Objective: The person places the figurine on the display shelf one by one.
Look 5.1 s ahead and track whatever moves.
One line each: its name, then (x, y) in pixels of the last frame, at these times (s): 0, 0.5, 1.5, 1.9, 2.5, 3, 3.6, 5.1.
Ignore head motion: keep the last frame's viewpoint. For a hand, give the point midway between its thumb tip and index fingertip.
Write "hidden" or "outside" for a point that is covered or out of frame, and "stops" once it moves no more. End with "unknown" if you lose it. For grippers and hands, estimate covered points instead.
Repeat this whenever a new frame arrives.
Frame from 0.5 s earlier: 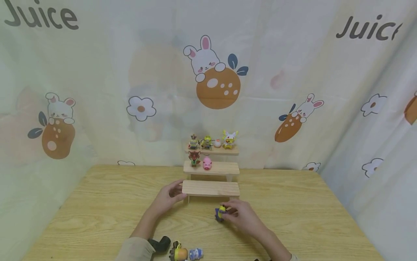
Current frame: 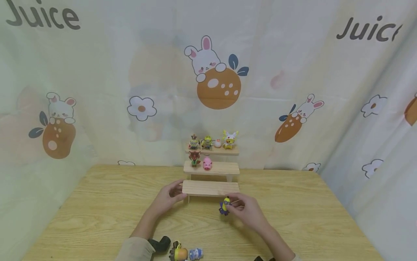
yellow and navy figurine: (225, 207) (230, 183) (218, 163) stops
small light blue figurine: (195, 254) (195, 254) (195, 254) (195, 254) (195, 254) (195, 254) (195, 254) (199, 245)
right hand: (232, 199) (237, 177) (225, 158) (224, 158) (224, 159) (227, 160) (223, 190) (199, 241)

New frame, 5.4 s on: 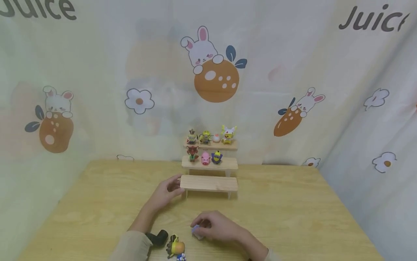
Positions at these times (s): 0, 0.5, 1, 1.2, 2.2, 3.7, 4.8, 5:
small light blue figurine: (197, 231) (190, 221) (189, 224) (189, 225) (199, 215) (234, 171) (229, 160) (229, 160)
right hand: (200, 225) (204, 216) (194, 219) (193, 221) (203, 210) (239, 168) (235, 158) (235, 159)

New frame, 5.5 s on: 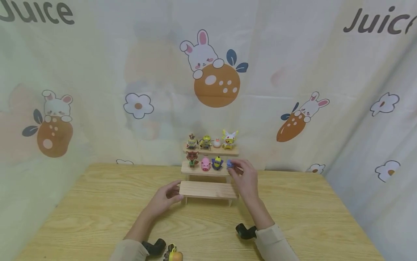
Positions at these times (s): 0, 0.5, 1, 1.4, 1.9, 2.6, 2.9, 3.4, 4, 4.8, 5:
orange-haired figurine with dark base: (173, 254) (173, 254) (173, 254) (173, 254) (171, 253) (182, 242) (191, 227) (192, 226) (204, 230) (199, 230) (198, 231)
right hand: (236, 164) (243, 161) (208, 192) (186, 230) (176, 249) (185, 235) (194, 222) (198, 222) (198, 215) (203, 224) (201, 225)

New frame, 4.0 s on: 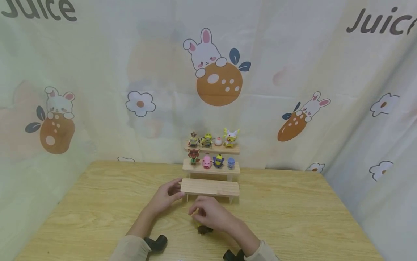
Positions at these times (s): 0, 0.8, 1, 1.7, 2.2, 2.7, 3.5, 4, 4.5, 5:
orange-haired figurine with dark base: (205, 228) (200, 228) (199, 228) (199, 221) (199, 221) (198, 197) (191, 180) stops
right hand: (199, 213) (204, 221) (202, 222) (202, 217) (203, 217) (204, 191) (198, 176) stops

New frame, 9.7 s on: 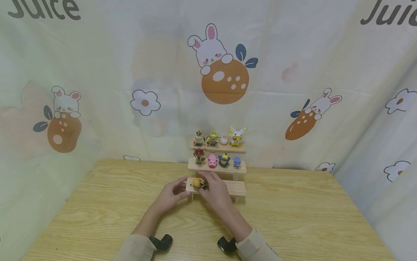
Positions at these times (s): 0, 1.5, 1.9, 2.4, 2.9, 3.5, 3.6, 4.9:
blue and white figurine with dark base: hidden outside outside outside (189, 258) (193, 255) (196, 251) (208, 222)
right hand: (206, 179) (206, 178) (200, 191) (188, 240) outside (197, 256) (200, 253) (211, 225)

